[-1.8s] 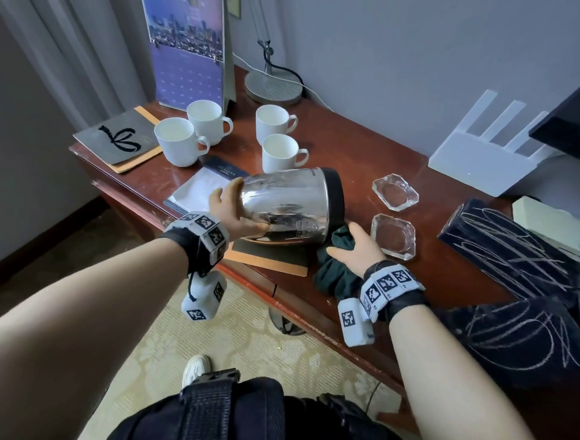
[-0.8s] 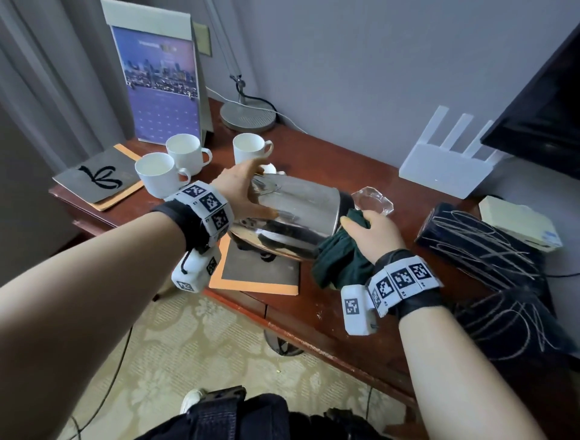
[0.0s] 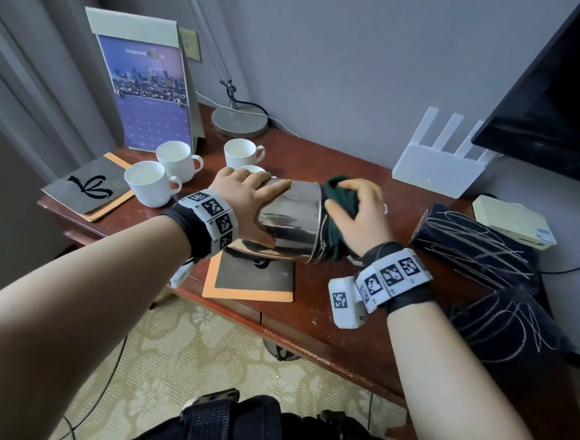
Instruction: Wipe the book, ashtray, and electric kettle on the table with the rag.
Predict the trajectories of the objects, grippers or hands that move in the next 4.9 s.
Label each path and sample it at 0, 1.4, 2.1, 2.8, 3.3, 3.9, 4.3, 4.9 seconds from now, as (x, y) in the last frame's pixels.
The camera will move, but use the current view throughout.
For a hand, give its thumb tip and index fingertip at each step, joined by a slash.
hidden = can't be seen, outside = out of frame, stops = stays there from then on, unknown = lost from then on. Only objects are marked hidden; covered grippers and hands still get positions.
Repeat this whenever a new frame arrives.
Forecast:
stainless steel electric kettle: (285, 220) (278, 217) (276, 241) (273, 247) (273, 251) (276, 243) (280, 242) (276, 234)
dark green rag: (339, 213) (324, 273) (330, 284) (314, 236) (320, 251) (313, 226) (332, 220) (321, 225)
left hand: (278, 243)/(289, 174) (270, 226)/(272, 174) (263, 234)/(257, 188) (277, 265)/(278, 207) (280, 261)/(282, 206) (285, 251)/(281, 200) (283, 251)/(282, 200) (265, 238)/(246, 193)
right hand: (329, 203)/(338, 187) (311, 241)/(329, 243) (312, 245)/(333, 253) (313, 213)/(315, 200) (310, 250)/(311, 234) (305, 221)/(305, 207) (324, 223)/(325, 194) (312, 222)/(310, 207)

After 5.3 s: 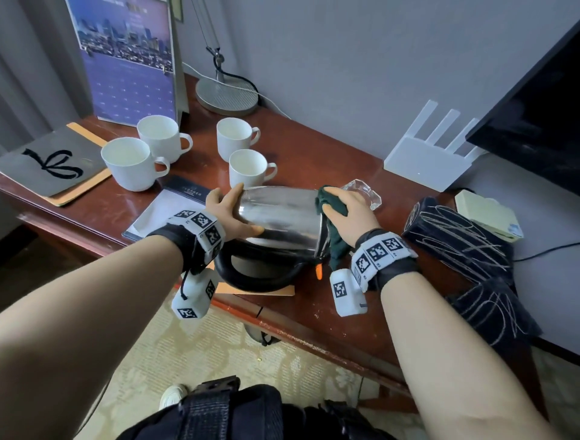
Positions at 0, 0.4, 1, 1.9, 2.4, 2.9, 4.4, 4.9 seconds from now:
stainless steel electric kettle: (279, 223) (282, 216) (281, 212) (282, 216) (282, 217) (277, 220) (317, 218) (332, 161)
dark green rag: (333, 218) (329, 204) (326, 225) (348, 195) (347, 230) (330, 222) (407, 245) (426, 210)
left hand: (261, 227)/(241, 182) (303, 236)/(300, 181) (302, 230)/(298, 179) (299, 235)/(299, 183) (300, 237)/(299, 184) (266, 232)/(234, 178) (327, 210)/(304, 194) (334, 142)/(317, 119)
right hand: (325, 205)/(324, 189) (323, 201)/(319, 186) (333, 239)/(317, 232) (343, 197)/(334, 181) (340, 217)/(330, 206) (327, 220)/(316, 204) (401, 232)/(393, 217) (425, 190)/(419, 174)

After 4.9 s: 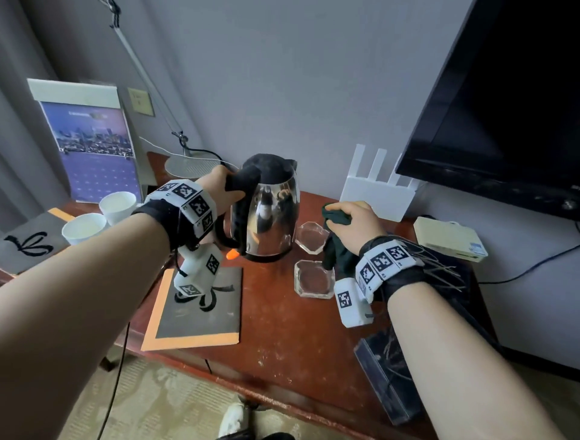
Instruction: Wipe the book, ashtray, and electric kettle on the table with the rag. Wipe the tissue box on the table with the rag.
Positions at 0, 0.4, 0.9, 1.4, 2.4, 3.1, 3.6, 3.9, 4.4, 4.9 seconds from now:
stainless steel electric kettle: (268, 209) (280, 186) (278, 185) (277, 178) (274, 187) stops
dark green rag: (337, 240) (326, 204) (323, 204) (335, 196) (385, 340) (423, 357) (438, 428) (408, 354) (438, 367) (470, 335)
dark navy tissue box: (403, 367) (403, 367) (403, 367) (403, 367) (403, 367) (403, 367) (456, 374) (464, 376) (478, 369) (478, 366)
left hand: (240, 193)/(227, 177) (260, 165)/(250, 156) (263, 168)/(260, 147) (278, 180)/(272, 157) (366, 331)/(373, 315) (408, 439)/(352, 365) (407, 419)/(365, 362) (407, 422)/(364, 348) (424, 398)/(383, 348) (423, 380)/(390, 341)
right hand: (331, 223)/(325, 209) (319, 190)/(316, 182) (318, 193)/(315, 186) (327, 185)/(331, 166) (363, 366)/(393, 314) (427, 367)/(416, 325) (448, 434)/(421, 411) (417, 361)/(400, 337) (447, 375)/(426, 352) (476, 346)/(460, 322)

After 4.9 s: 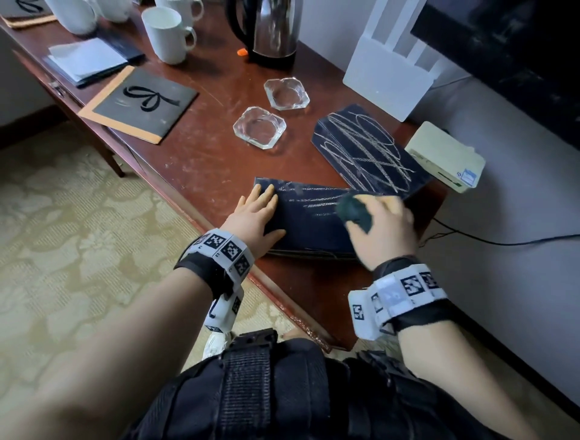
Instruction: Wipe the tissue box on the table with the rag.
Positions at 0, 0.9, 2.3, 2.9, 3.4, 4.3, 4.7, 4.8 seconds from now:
dark green rag: (353, 211) (358, 226) (328, 216) (366, 211) (320, 195) (262, 194) (269, 186) (261, 199)
dark navy tissue box: (319, 219) (320, 219) (313, 219) (321, 219) (309, 218) (301, 225) (302, 220) (305, 224)
left hand: (283, 227)/(276, 188) (281, 227)/(275, 191) (280, 227)/(276, 191) (280, 227)/(275, 190) (283, 238)/(249, 182) (272, 250)/(253, 199) (256, 256)/(249, 202) (254, 257)/(248, 206)
right hand: (351, 222)/(353, 198) (361, 232)/(360, 214) (331, 214)/(330, 187) (365, 216)/(356, 193) (324, 203)/(313, 176) (279, 201)/(247, 188) (286, 189)/(258, 173) (279, 206)/(247, 195)

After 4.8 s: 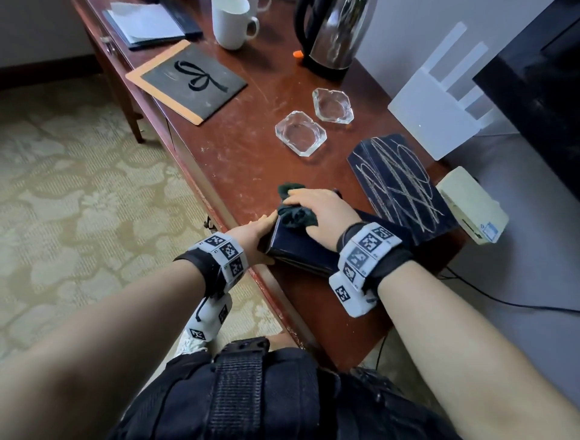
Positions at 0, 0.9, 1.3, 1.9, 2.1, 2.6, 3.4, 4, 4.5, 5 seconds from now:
dark green rag: (295, 209) (357, 281) (409, 289) (411, 291) (416, 271) (373, 207) (285, 207) (330, 225) (358, 212) (386, 218)
dark navy tissue box: (326, 240) (344, 237) (351, 242) (340, 236) (338, 231) (329, 214) (339, 217) (323, 215) (323, 212) (345, 218)
left hand: (271, 262)/(276, 210) (286, 258)/(298, 208) (290, 259)/(293, 204) (289, 218)/(278, 170) (285, 225)/(278, 167) (275, 222)/(274, 165) (275, 221)/(279, 170) (274, 221)/(279, 170) (280, 218)/(285, 166) (309, 212)/(320, 167)
right hand: (312, 220)/(282, 201) (377, 297)/(347, 282) (409, 285)/(405, 251) (408, 275)/(414, 249) (414, 254)/(420, 233) (369, 205)/(388, 155) (287, 205)/(283, 181) (335, 214)/(333, 198) (366, 207)/(358, 196) (396, 221)/(389, 202)

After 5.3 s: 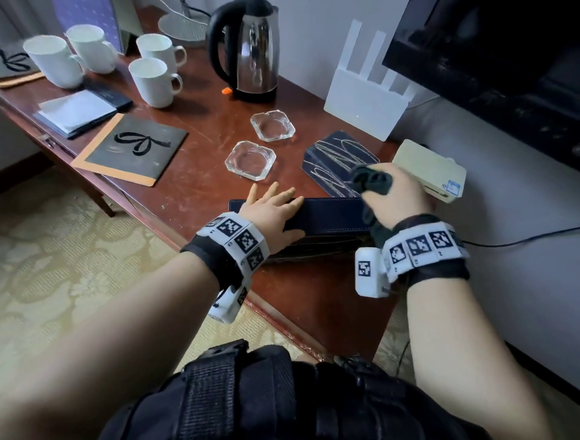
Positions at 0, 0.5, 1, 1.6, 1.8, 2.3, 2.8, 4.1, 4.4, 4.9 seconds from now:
dark green rag: (372, 191) (380, 218) (286, 192) (258, 206) (259, 239) (305, 187) (320, 118) (343, 123) (298, 136) (257, 143)
dark navy tissue box: (308, 225) (305, 224) (291, 228) (296, 229) (293, 235) (266, 201) (270, 183) (283, 183) (277, 188) (269, 193)
left hand: (304, 228)/(305, 190) (305, 225)/(307, 188) (238, 252)/(234, 202) (242, 253)/(236, 207) (244, 260)/(241, 217) (237, 228)/(232, 174) (263, 178)/(245, 115) (278, 176)/(256, 117) (277, 177)/(256, 119) (281, 176)/(260, 134)
right hand: (369, 193)/(361, 182) (374, 211)/(375, 209) (285, 191)/(280, 172) (266, 209)/(248, 200) (259, 230)/(234, 214) (296, 172)/(300, 137) (308, 111)/(303, 93) (337, 105)/(318, 79) (296, 148)/(279, 119) (266, 156)/(241, 133)

